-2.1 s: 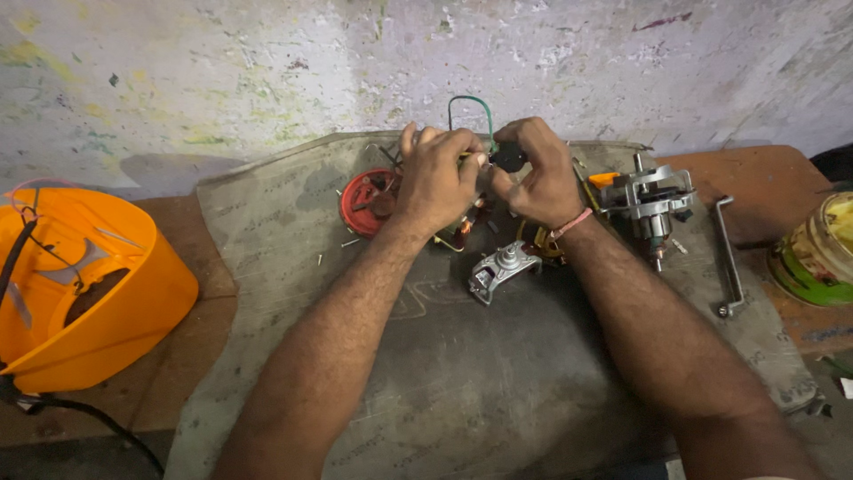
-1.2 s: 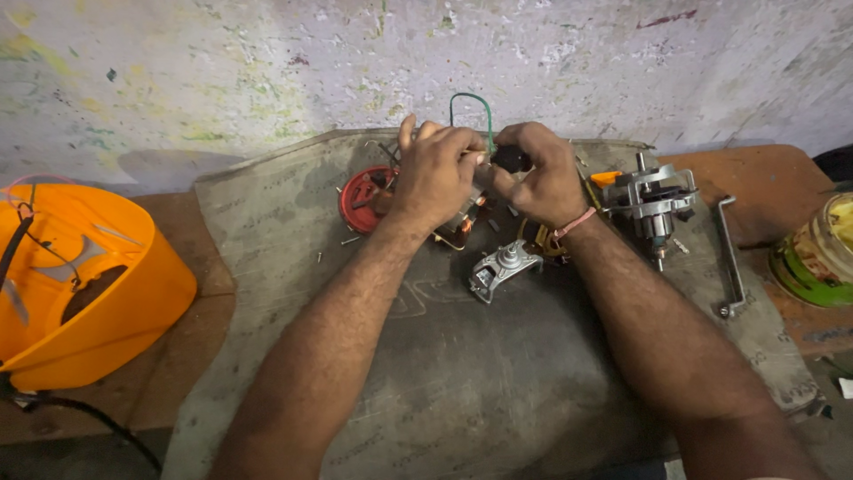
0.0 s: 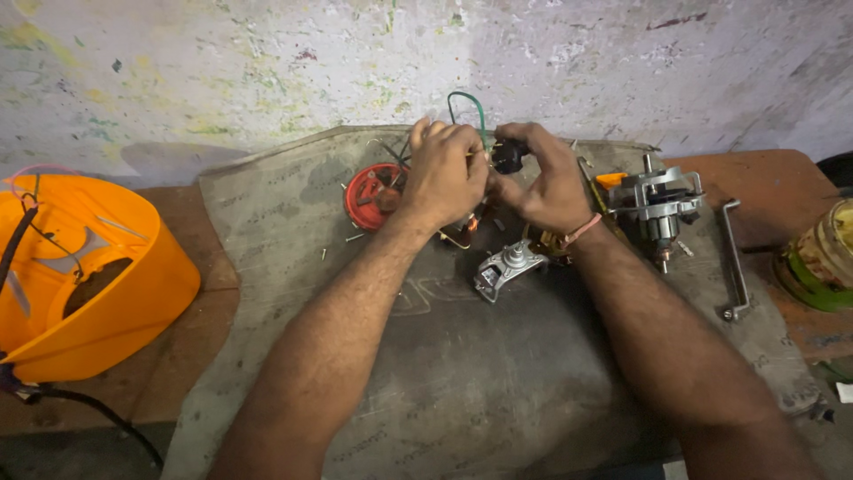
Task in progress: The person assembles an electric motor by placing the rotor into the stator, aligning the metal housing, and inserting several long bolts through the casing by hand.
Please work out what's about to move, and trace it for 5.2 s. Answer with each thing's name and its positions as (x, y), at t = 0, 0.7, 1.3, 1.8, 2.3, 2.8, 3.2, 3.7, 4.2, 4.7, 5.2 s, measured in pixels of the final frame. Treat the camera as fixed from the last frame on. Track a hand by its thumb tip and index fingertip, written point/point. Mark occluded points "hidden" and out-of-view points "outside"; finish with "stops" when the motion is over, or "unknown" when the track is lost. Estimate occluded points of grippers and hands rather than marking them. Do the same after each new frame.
left hand: (481, 155)/(477, 155) (482, 156)/(478, 156) (476, 153)/(497, 132) (483, 156)/(481, 152) (474, 153)/(480, 150) (475, 153)/(488, 129) (476, 152)/(475, 151) (466, 129)/(468, 109) (484, 168)/(483, 157) (491, 166)/(491, 154) (494, 163)/(488, 161)
right hand: (496, 178)/(504, 134) (494, 184)/(502, 142) (488, 183)/(502, 141) (493, 189)/(503, 146) (490, 186)/(495, 151) (496, 181)/(500, 141) (493, 185)/(489, 146) (503, 163)/(501, 136) (513, 155)/(500, 142) stops

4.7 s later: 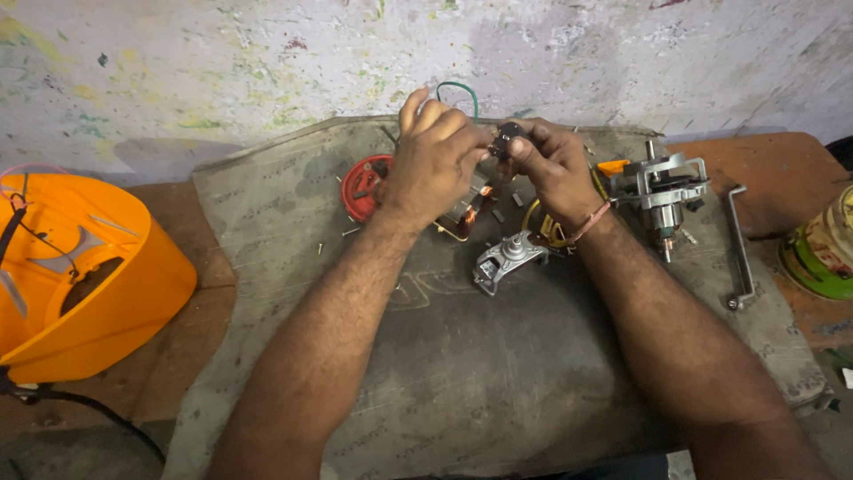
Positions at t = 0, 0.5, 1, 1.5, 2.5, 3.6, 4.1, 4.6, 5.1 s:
black rotary switch: (507, 139) (508, 140) (503, 135) (470, 131) (493, 144) stops
stator with copper coils and wires: (465, 208) (465, 208) (465, 208) (465, 208) (479, 197) (456, 188) (469, 189) (465, 185) (462, 183)
left hand: (487, 154)/(487, 142) (491, 151)/(484, 149) (478, 150)/(479, 147) (446, 132)/(445, 122) (477, 215)/(461, 184) (454, 174)/(452, 141) (478, 172)/(470, 153) (462, 158)/(463, 134) (459, 158)/(462, 139)
right hand: (513, 143)/(499, 135) (509, 147)/(500, 133) (503, 146)/(494, 129) (508, 140)/(503, 117) (531, 130)/(521, 124) (494, 205)/(483, 168) (474, 188)/(477, 151) (488, 195)/(487, 166) (485, 178)/(494, 165)

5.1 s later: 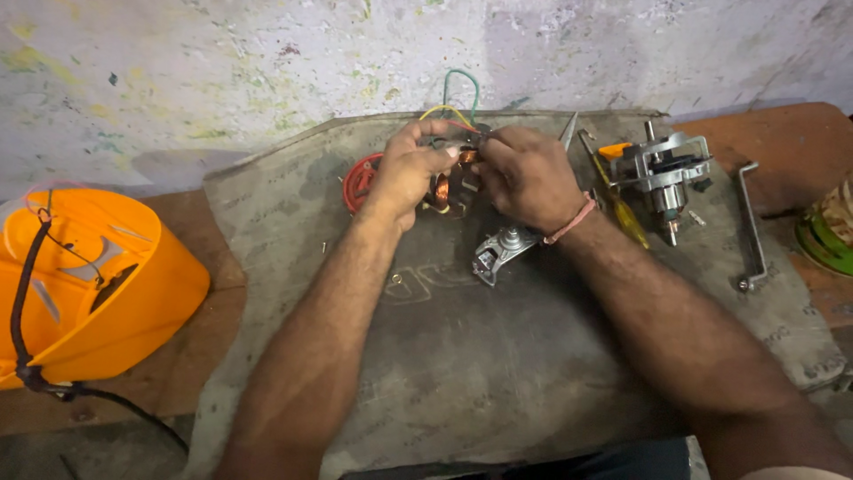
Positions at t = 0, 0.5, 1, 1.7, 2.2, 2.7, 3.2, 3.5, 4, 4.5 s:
stator with copper coils and wires: (456, 177) (449, 179) (445, 184) (472, 194) (470, 200) (467, 207) stops
small metal end bracket: (504, 251) (504, 251) (505, 251) (556, 147) (566, 142) (574, 144) (563, 141) (528, 166) (503, 168) (482, 167)
left hand: (454, 152)/(457, 133) (448, 152)/(446, 134) (456, 164)/(452, 137) (516, 211)/(520, 186) (504, 179)/(492, 160) (418, 117)/(402, 134) (463, 166)/(440, 116) (449, 150)/(444, 114) (446, 172)/(453, 97) (459, 184)/(480, 94)
right hand: (480, 171)/(488, 158) (523, 268)/(488, 223) (530, 266)/(502, 241) (578, 128)/(540, 130) (591, 114)/(538, 137) (592, 116)/(545, 143) (581, 131)/(553, 136) (549, 171)/(532, 159) (511, 193)/(511, 159) (476, 196)/(477, 150)

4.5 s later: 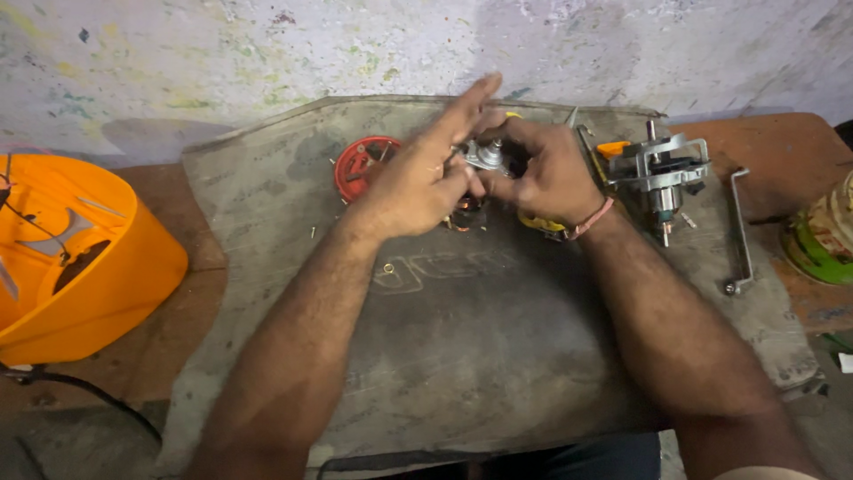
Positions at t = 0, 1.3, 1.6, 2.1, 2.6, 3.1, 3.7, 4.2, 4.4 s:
small metal end bracket: (486, 156) (456, 158) (457, 161) (460, 162) (464, 166) (465, 166) (477, 168) (470, 165) (470, 164)
left hand: (460, 172)/(490, 77) (421, 175)/(433, 152) (425, 176)/(439, 151) (446, 187)/(463, 141) (440, 178)/(462, 143) (440, 183)/(458, 144) (516, 196)/(456, 143) (497, 197)/(472, 146) (495, 196)/(476, 158)
right hand: (477, 186)/(480, 137) (458, 183)/(482, 161) (461, 190)/(485, 165) (487, 173)/(487, 161) (492, 188)/(498, 172) (494, 187)/(502, 176) (505, 183)/(515, 177) (508, 231)/(498, 172) (484, 238)/(484, 161)

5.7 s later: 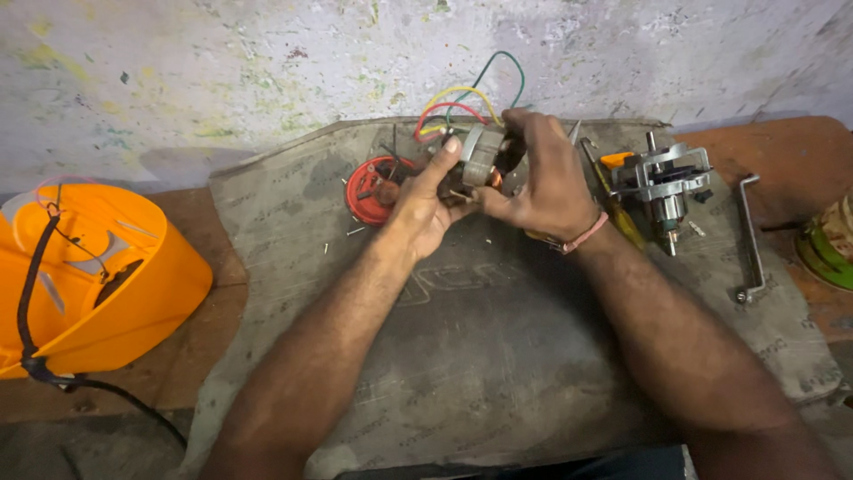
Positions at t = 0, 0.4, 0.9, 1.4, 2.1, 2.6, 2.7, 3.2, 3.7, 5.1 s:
stator with copper coils and wires: (485, 159) (477, 160) (464, 159) (465, 164) (464, 166) (463, 165) (464, 164) (461, 164) (465, 163) (466, 150)
small metal end bracket: (457, 147) (446, 145) (430, 140) (433, 141) (432, 144) (430, 144) (429, 143) (429, 143) (435, 140) (431, 131)
left hand: (451, 146)/(476, 156) (428, 141)/(466, 145) (407, 137)/(465, 139) (413, 136)/(478, 144) (412, 141)/(475, 139) (411, 137)/(480, 142) (412, 138)/(478, 143) (409, 137)/(478, 140) (406, 133)/(480, 137) (420, 134)/(480, 142)
right hand: (483, 190)/(509, 114) (452, 215)/(495, 113) (453, 210)/(486, 112) (460, 207)/(485, 115) (457, 213)/(484, 117) (458, 217)/(483, 118) (459, 217)/(482, 117) (461, 218)/(484, 120) (459, 210)/(490, 116) (689, 76)/(709, 73)

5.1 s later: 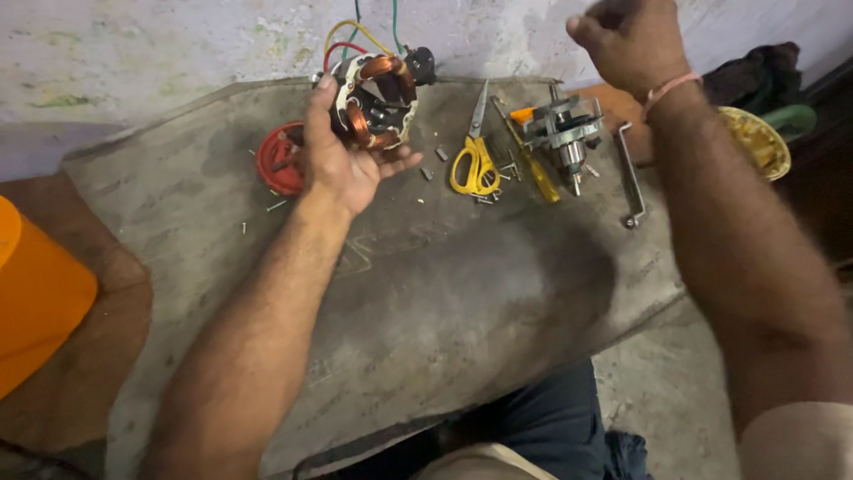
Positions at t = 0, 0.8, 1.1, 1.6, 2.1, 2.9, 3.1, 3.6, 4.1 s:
black rotary switch: (420, 64) (422, 77) (426, 79) (415, 77) (395, 65) hidden hidden hidden hidden
small metal end bracket: (335, 83) (330, 84) (334, 85) (331, 86) (314, 86) (333, 97) (338, 91) (335, 91) (331, 91)
rotor with metal housing: (565, 129) (563, 135) (585, 124) (557, 54) (444, 43) (411, 83) (407, 82) (388, 88) (382, 90)
left hand: (324, 84)/(388, 94) (329, 85)/(389, 102) (336, 86)/(394, 106) (329, 83)/(386, 108) (319, 85)/(380, 107) (336, 93)/(372, 128) (336, 102)/(384, 91) (331, 90)/(382, 75) (330, 93)/(380, 72)
right hand: (566, 23)/(580, 21) (549, 93)/(564, 92) (592, 64)/(607, 84) outside/(614, 19) (534, 16)/(522, 14) (471, 85)/(473, 79) (464, 91)/(468, 82) (439, 102)/(450, 91) (428, 110)/(443, 100)

